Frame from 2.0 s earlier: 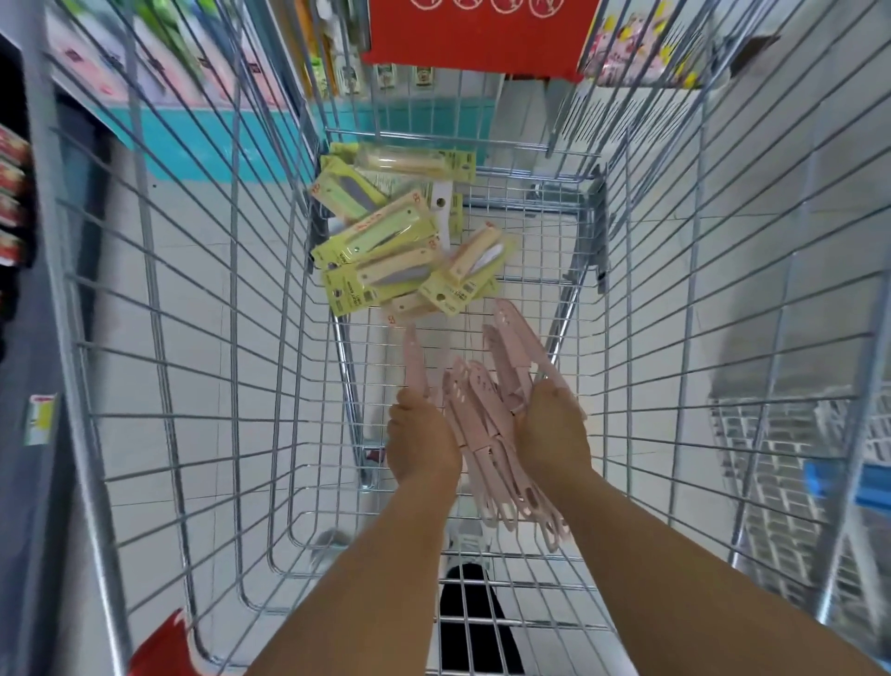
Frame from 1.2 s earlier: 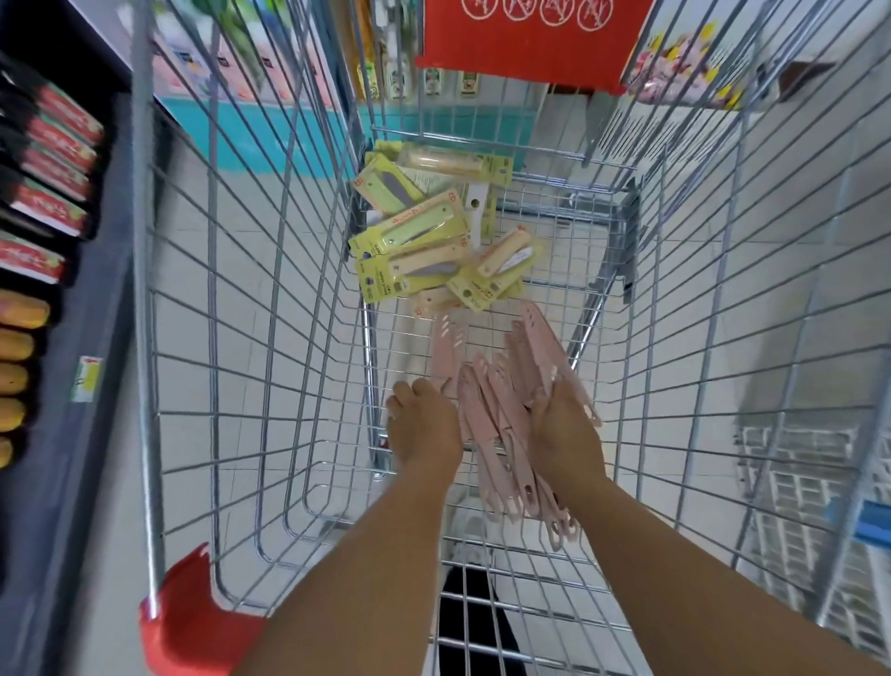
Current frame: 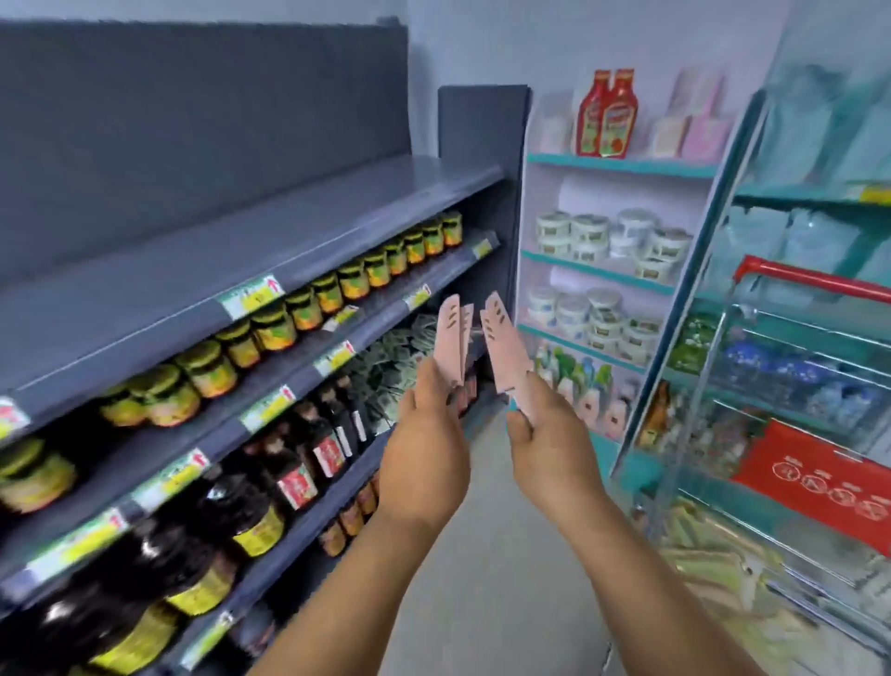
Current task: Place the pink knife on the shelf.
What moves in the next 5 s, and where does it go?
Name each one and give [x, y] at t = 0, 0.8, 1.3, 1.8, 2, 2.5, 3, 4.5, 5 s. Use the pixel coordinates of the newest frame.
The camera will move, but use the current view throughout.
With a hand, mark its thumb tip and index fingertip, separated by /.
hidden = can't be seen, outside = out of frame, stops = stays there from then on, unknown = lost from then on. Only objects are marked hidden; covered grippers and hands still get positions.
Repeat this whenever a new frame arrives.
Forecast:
bunch of pink knives: [452, 348] outside outside outside outside outside stops
bunch of pink knives: [508, 355] [21, 277] outside outside outside outside stops
left hand: [443, 406]/[435, 357] outside outside outside outside [59, 405]/[50, 368] [312, 553]/[319, 494] outside outside
right hand: [517, 411]/[514, 384] [53, 304]/[64, 286] [31, 337]/[29, 322] outside/[11, 312] outside/[0, 292] [89, 381]/[130, 336] [359, 544]/[401, 499] outside outside

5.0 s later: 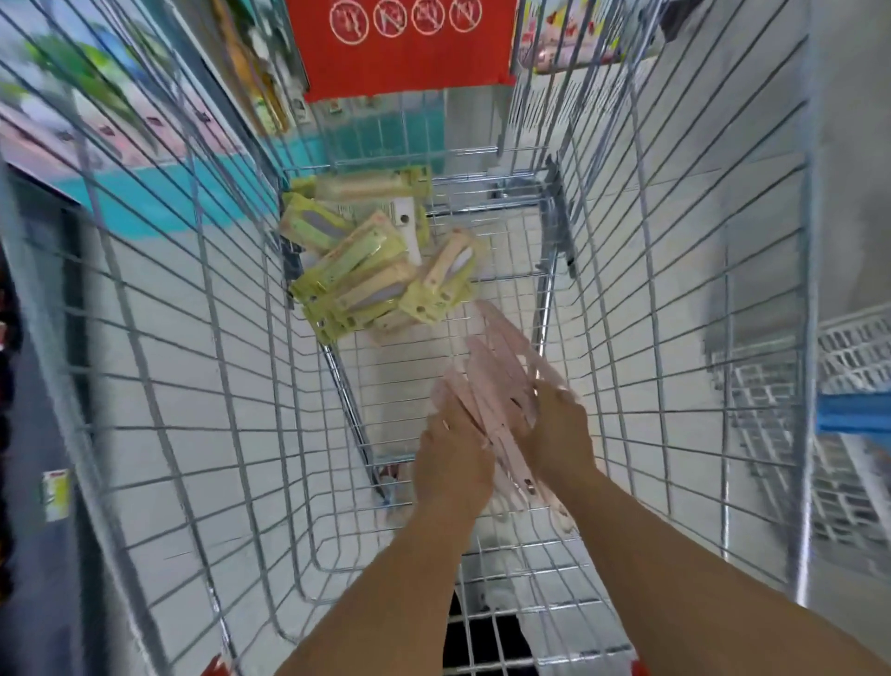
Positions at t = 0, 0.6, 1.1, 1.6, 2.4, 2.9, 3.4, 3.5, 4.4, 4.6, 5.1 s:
bunch of pink knives: hidden [462, 402] [458, 401] [440, 396] [399, 366] hidden hidden hidden hidden hidden hidden
bunch of pink knives: hidden [516, 390] [516, 368] [515, 365] [515, 349] hidden hidden hidden hidden hidden hidden
left hand: [489, 441]/[445, 391] [500, 420]/[451, 421] [465, 445]/[445, 424] [436, 435]/[436, 427] [405, 403]/[416, 418] unknown
right hand: [508, 417]/[524, 395] [515, 419]/[526, 415] [496, 428]/[526, 396] [502, 425]/[518, 389] [484, 403]/[488, 358] unknown

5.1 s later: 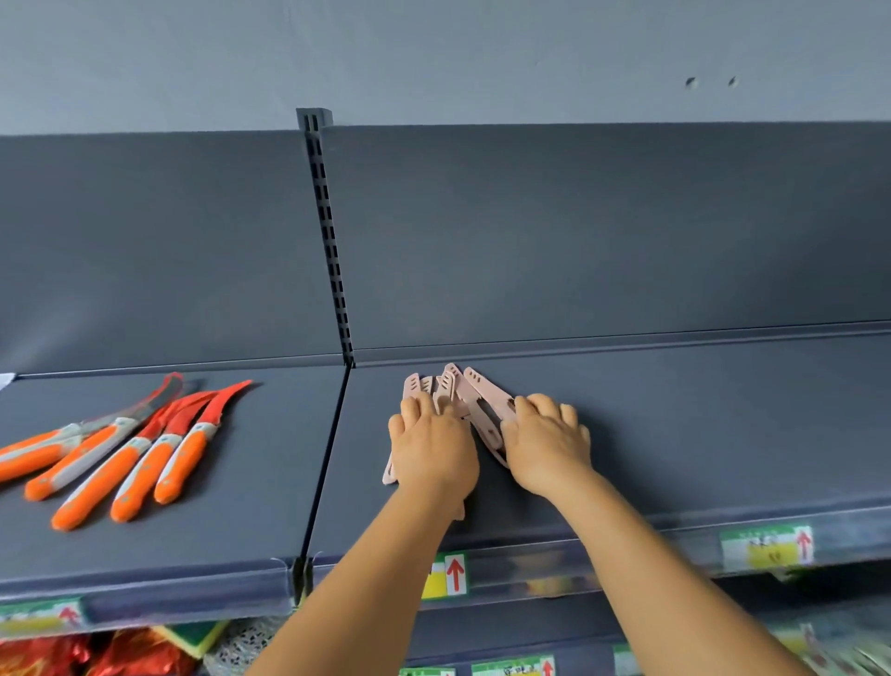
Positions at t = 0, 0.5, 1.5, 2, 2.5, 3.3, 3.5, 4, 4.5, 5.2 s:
bunch of pink knives: [447, 394] [441, 414] stops
bunch of pink knives: [493, 396] [504, 423] stops
left hand: [457, 417]/[446, 391] [518, 514]/[500, 436] unknown
right hand: [509, 415]/[517, 396] [563, 527]/[600, 470] unknown

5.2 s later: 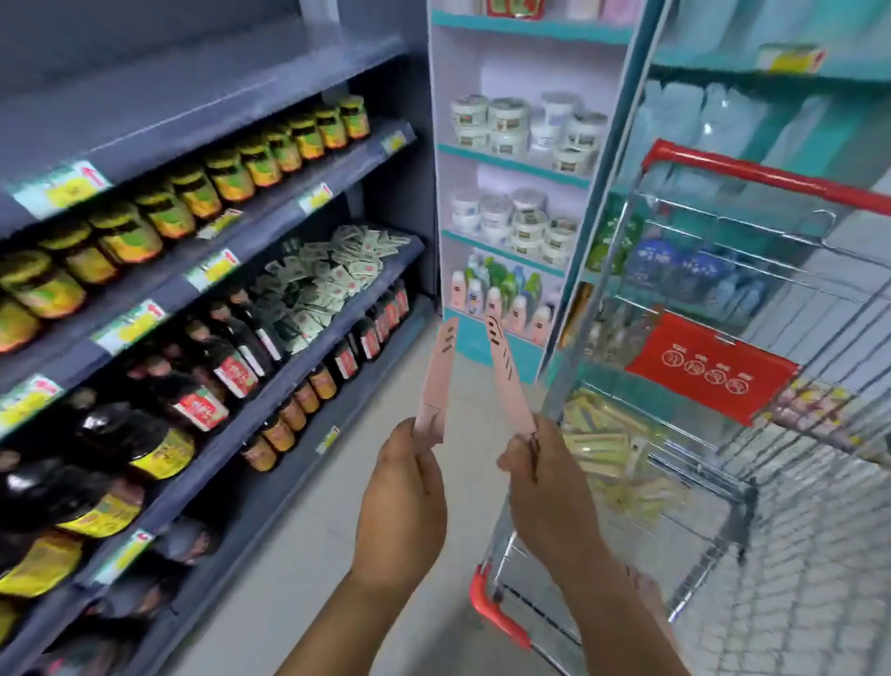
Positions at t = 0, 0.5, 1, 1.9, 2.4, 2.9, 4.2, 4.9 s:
bunch of pink knives: [437, 387] [26, 296] outside outside outside outside hidden hidden
bunch of pink knives: [511, 383] [76, 285] outside outside outside outside hidden hidden
left hand: [419, 440]/[432, 432] outside outside outside outside outside [641, 575]/[627, 514] [625, 625]/[610, 564]
right hand: [518, 433]/[509, 429] [88, 337]/[91, 350] outside outside outside outside [669, 578]/[690, 564] [642, 644]/[672, 614]

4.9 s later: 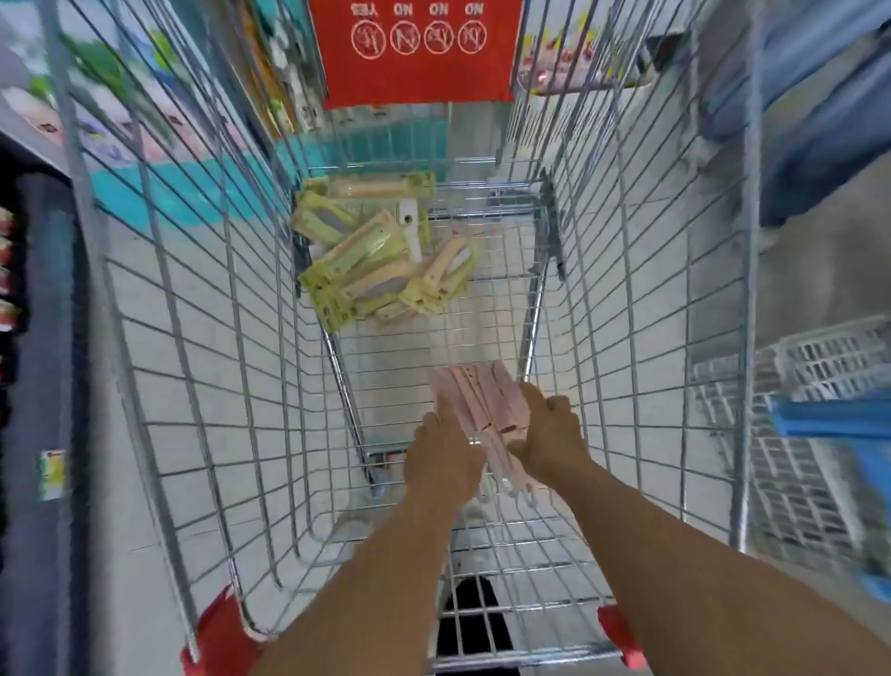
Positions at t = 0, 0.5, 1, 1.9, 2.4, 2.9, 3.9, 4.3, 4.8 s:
bunch of pink knives: hidden [449, 397] [434, 401] [383, 343] outside hidden hidden hidden hidden
bunch of pink knives: hidden [506, 400] [513, 393] [469, 331] outside hidden hidden hidden hidden
left hand: [481, 441]/[438, 386] [488, 433]/[434, 382] [440, 439]/[410, 400] [370, 390]/[374, 395] outside unknown
right hand: [506, 442]/[520, 385] [495, 424]/[537, 411] [501, 431]/[525, 430] [466, 373]/[478, 378] outside unknown

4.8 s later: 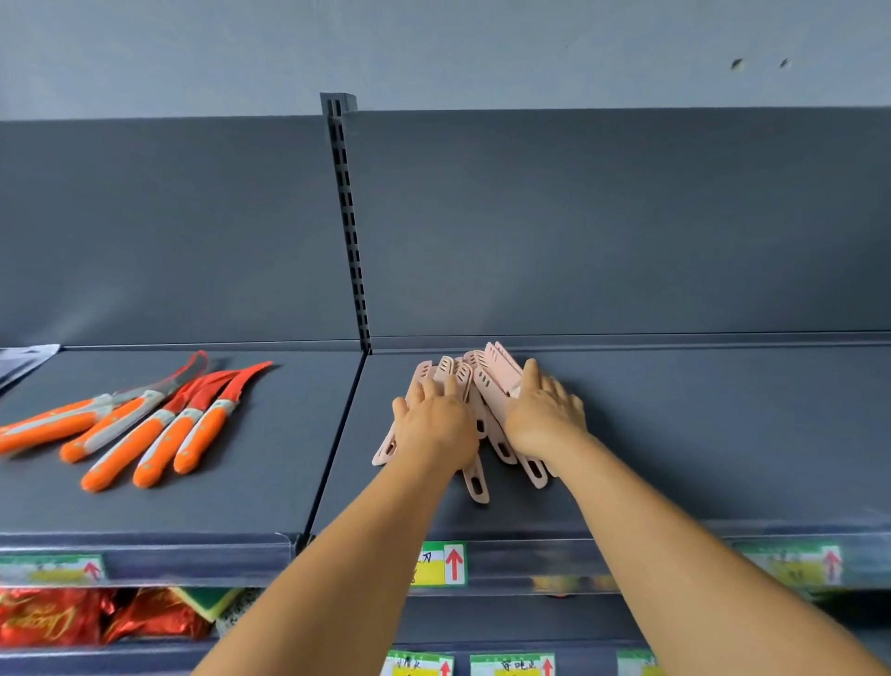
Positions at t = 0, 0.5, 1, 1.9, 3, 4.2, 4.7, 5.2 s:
bunch of pink knives: [504, 371] [522, 396] [522, 396] hidden hidden hidden hidden hidden
left hand: [458, 410]/[446, 364] [502, 421]/[491, 390] outside unknown
right hand: [519, 406]/[537, 352] [557, 419]/[582, 382] outside unknown

